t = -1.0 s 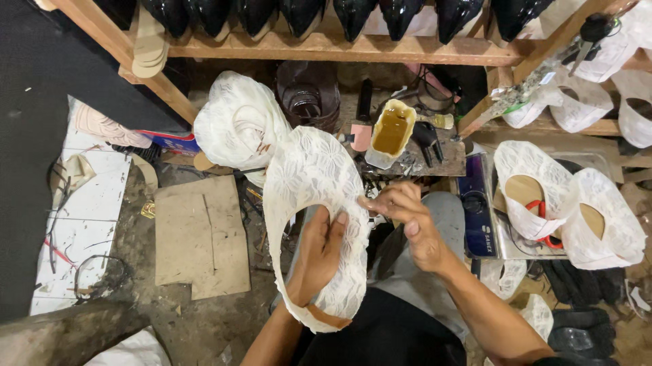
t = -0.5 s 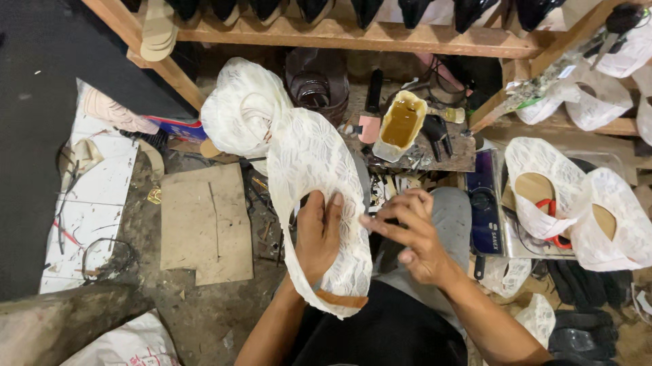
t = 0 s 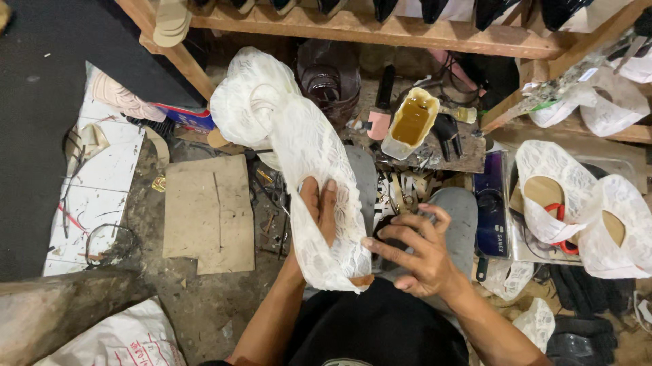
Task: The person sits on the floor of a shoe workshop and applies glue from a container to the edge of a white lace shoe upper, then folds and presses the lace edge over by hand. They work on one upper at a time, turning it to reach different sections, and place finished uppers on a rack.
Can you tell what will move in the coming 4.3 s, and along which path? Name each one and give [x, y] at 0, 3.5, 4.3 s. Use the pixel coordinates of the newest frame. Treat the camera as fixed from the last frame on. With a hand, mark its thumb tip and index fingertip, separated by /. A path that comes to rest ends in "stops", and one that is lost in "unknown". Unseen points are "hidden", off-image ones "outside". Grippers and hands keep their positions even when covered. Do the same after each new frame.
left hand: [331, 184]/[329, 192] [325, 185]/[324, 169] [290, 104]/[283, 103]
right hand: [397, 284]/[367, 236] [541, 181]/[582, 158] [424, 255]/[441, 228]

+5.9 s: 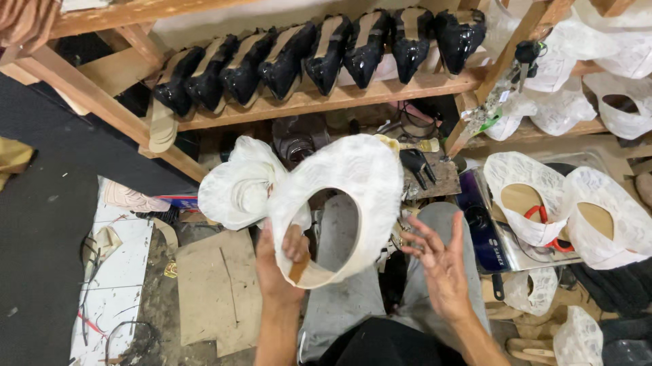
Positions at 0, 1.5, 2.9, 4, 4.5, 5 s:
white lace shoe upper: [341, 203] [309, 212] [345, 232] [344, 239] [343, 243] [322, 251]
left hand: [268, 228]/[282, 217] [335, 239]/[344, 225] [328, 230]/[335, 220] [328, 238]/[327, 249] [323, 234]/[332, 231] [318, 235]/[321, 235]
right hand: [424, 252]/[460, 213] [403, 225]/[368, 211] [386, 178]/[377, 172] [389, 245]/[355, 227] [372, 264]/[356, 232] [372, 264]/[355, 234]

